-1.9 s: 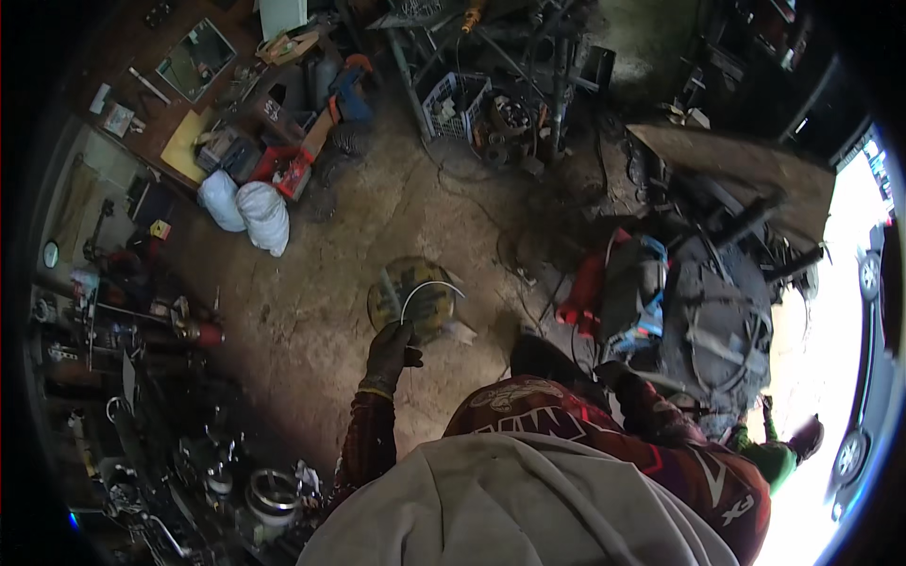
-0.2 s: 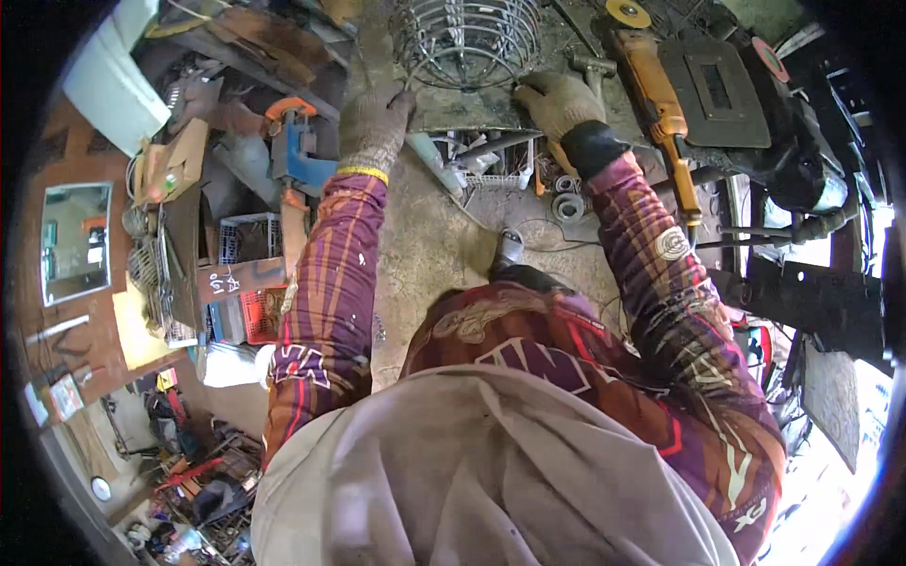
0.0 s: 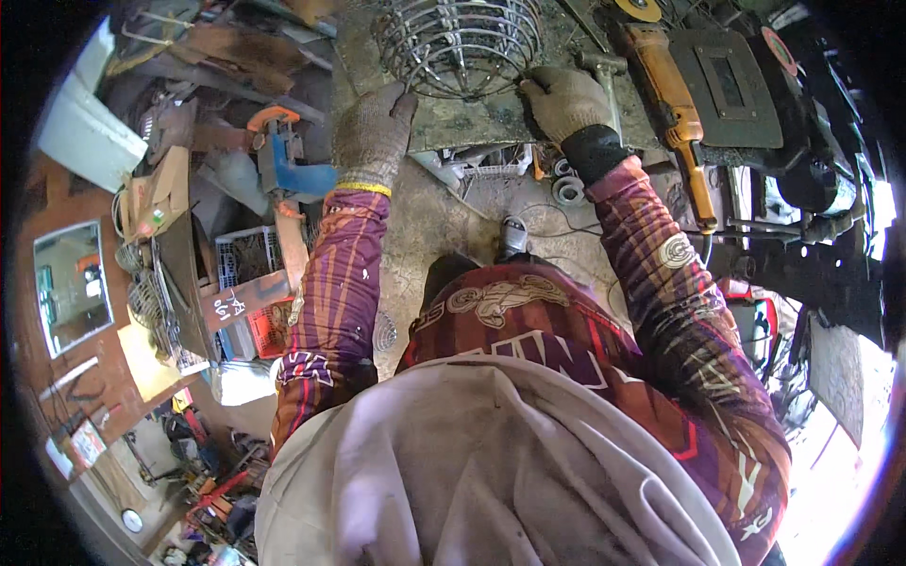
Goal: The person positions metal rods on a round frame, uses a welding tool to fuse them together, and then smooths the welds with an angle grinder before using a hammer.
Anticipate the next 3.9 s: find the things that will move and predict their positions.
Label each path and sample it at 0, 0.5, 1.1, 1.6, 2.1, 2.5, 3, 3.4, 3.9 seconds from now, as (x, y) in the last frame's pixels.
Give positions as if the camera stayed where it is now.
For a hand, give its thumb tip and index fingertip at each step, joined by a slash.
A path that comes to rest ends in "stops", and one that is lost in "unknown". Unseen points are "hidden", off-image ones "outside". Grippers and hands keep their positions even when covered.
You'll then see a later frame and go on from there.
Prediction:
curved metal rod: (464, 52) (487, 49) (474, 55) stops
left hand: (411, 96)/(398, 87) (426, 95)/(412, 88) (413, 101)/(405, 94) (417, 101)/(406, 93) (359, 86)/(366, 77) (415, 105)/(403, 92) (418, 103)/(406, 100) (416, 99)/(405, 96) (415, 99)/(405, 91)
right hand: (523, 81)/(532, 75) (536, 83)/(544, 75) (529, 87)/(535, 82) (528, 88)/(536, 84) (594, 75)/(584, 63) (542, 82)/(548, 71) (532, 86)/(536, 78) stops

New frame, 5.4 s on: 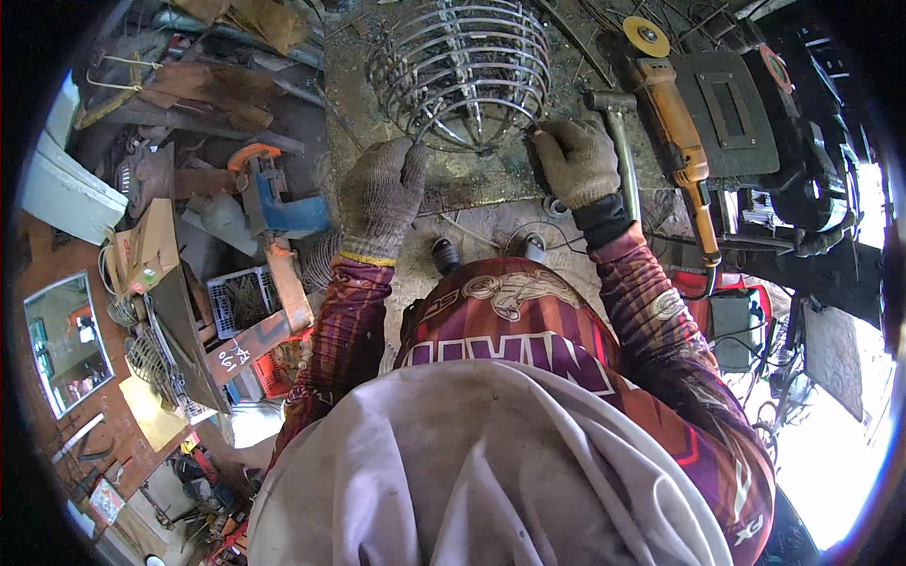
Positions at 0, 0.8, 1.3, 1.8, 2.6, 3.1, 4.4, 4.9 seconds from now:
curved metal rod: (476, 99) (476, 98) (478, 97) (475, 97) (438, 107) hidden (488, 99) (476, 95)
welding electrode holder: (824, 242) (824, 242) (824, 242) (824, 242) (824, 242) (807, 239) (856, 145) (721, 101)
left hand: (420, 151)/(409, 145) (422, 152)/(409, 147) (421, 150)/(405, 144) (421, 147)/(406, 141) (391, 153)/(373, 147) (399, 150)/(388, 142) (432, 147)/(416, 148) (422, 146)/(411, 144)
right hand: (540, 135)/(544, 129) (538, 127)/(542, 122) (537, 129)/(542, 126) (537, 134)/(543, 128) (763, 239)/(787, 241) (769, 229)/(774, 219) (857, 191)/(835, 149) (733, 164)/(718, 132)

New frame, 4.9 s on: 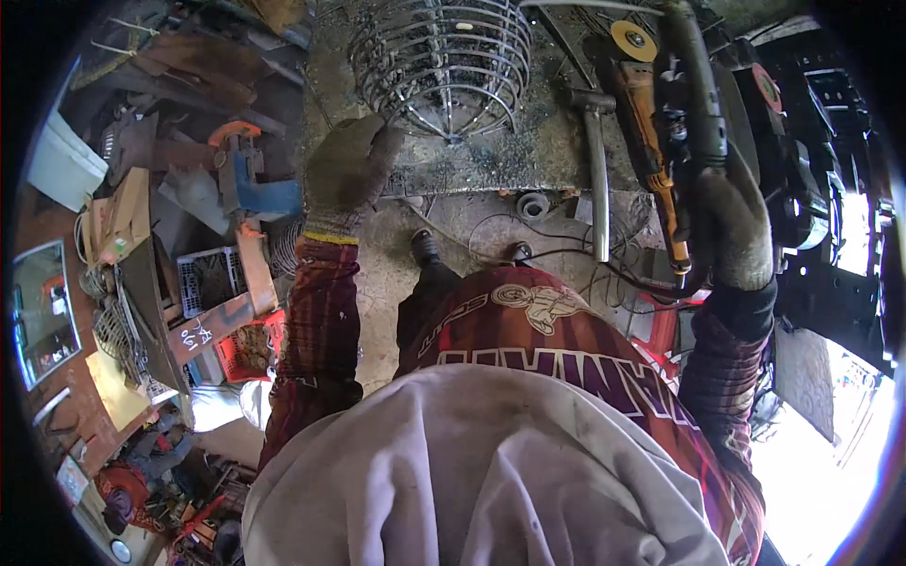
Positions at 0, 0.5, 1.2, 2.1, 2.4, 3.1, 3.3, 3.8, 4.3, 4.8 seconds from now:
welding electrode holder: (704, 106) (645, 104) (622, 101) (617, 97) (619, 99) (619, 101) (629, 103) (658, 109) (658, 116) (648, 115)
left hand: (393, 132)/(383, 129) (395, 138)/(385, 129) (392, 138)/(384, 128) (395, 139)/(386, 131) (390, 140)/(381, 130) (390, 138)/(381, 127) (390, 136)/(383, 125) (366, 123)/(360, 104) (387, 129)/(373, 109) (384, 130)/(374, 111)
right hand: (711, 167)/(697, 137) (653, 174)/(661, 131) (630, 171)/(641, 124) (630, 170)/(641, 119) (628, 176)/(637, 128) (627, 171)/(636, 120) (632, 167)/(642, 119) (655, 176)/(665, 130) (654, 182)/(663, 136) (643, 181)/(648, 134)

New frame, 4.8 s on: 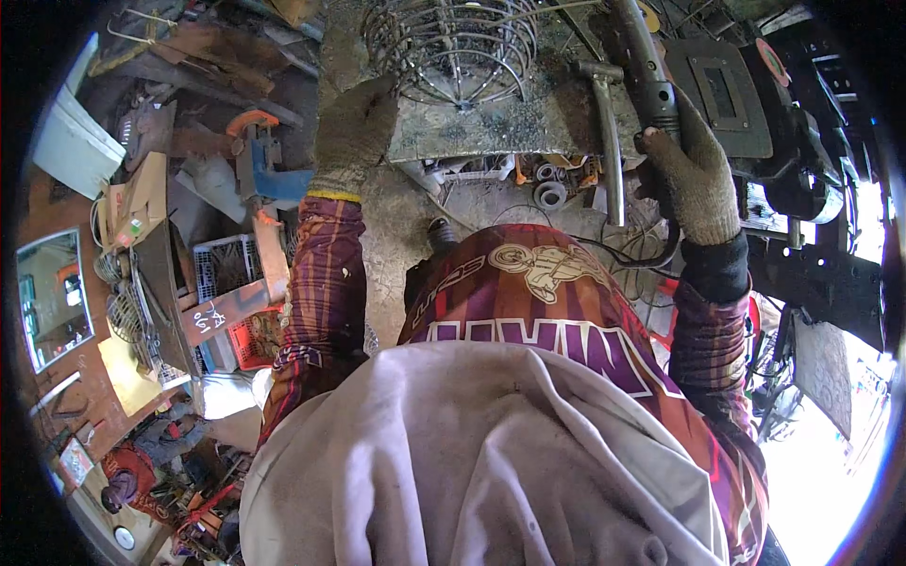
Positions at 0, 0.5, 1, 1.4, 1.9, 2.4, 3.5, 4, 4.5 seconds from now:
welding electrode holder: (647, 68) (642, 67) (636, 64) (630, 57) (624, 57) (613, 60) (614, 62) (609, 60) (608, 58)
right hand: (649, 133)/(652, 93) (645, 132)/(650, 94) (640, 129)/(648, 90) (636, 123)/(645, 84) (628, 120)/(634, 83) (617, 119)/(632, 82) (619, 122)/(634, 82) (612, 122)/(631, 79) (612, 121)/(629, 76)

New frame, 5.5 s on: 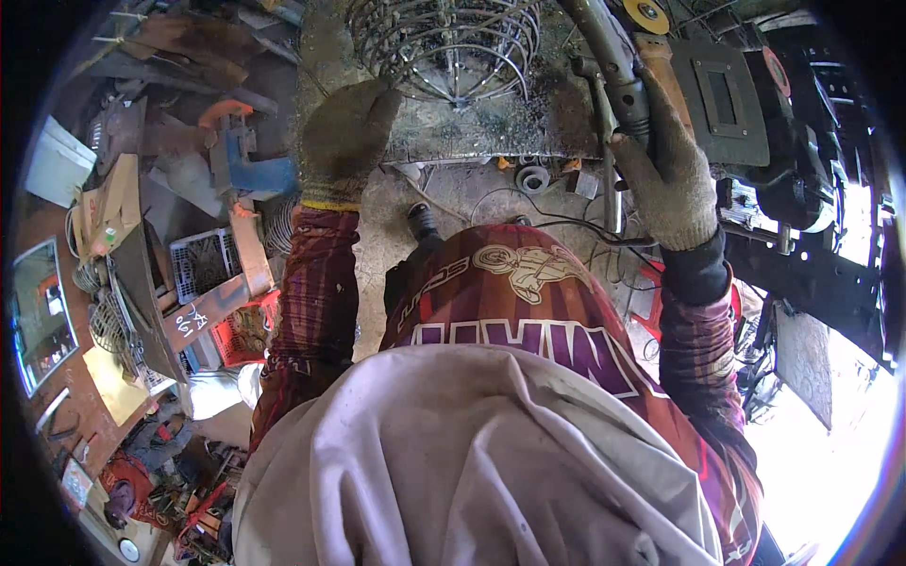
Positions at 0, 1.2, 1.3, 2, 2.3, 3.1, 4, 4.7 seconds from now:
welding electrode holder: (617, 68) (608, 74) (607, 74) (606, 77) (607, 78) (611, 78) (644, 72) (647, 81)
right hand: (622, 139)/(644, 76) (611, 146)/(641, 86) (610, 147)/(640, 87) (609, 147)/(640, 84) (611, 148)/(640, 86) (609, 151)/(640, 91) (630, 151)/(659, 97) (634, 151)/(665, 103)

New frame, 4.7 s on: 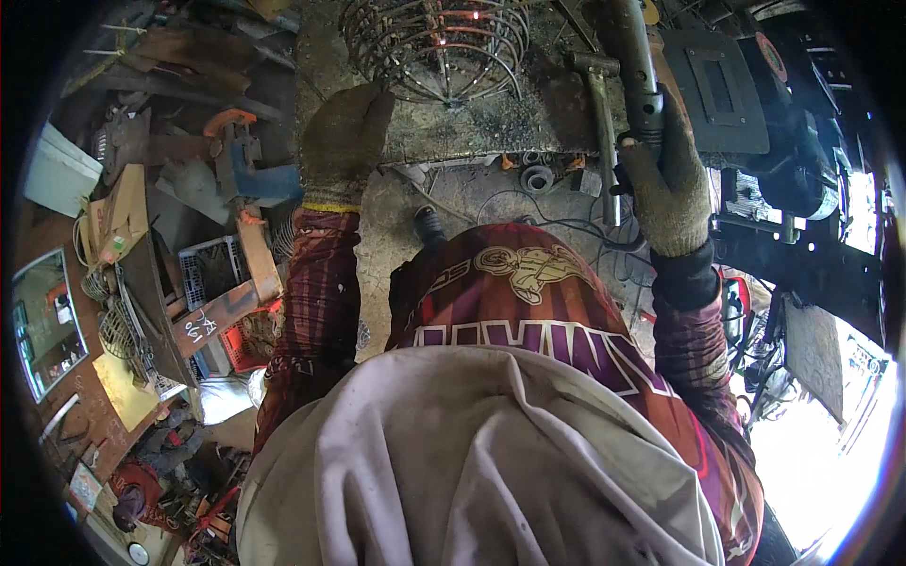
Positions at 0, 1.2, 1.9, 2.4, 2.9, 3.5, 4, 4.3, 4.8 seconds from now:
welding electrode holder: (637, 71) (602, 65) (610, 65) (616, 65) (602, 66) (600, 64) (598, 62) (597, 61) (588, 61)
right hand: (628, 141)/(657, 92) (605, 138)/(632, 75) (605, 143)/(612, 99) (617, 139)/(635, 83) (606, 136)/(627, 81) (597, 157)/(608, 121) (618, 143)/(644, 87) (599, 146)/(622, 86) (595, 146)/(606, 80)

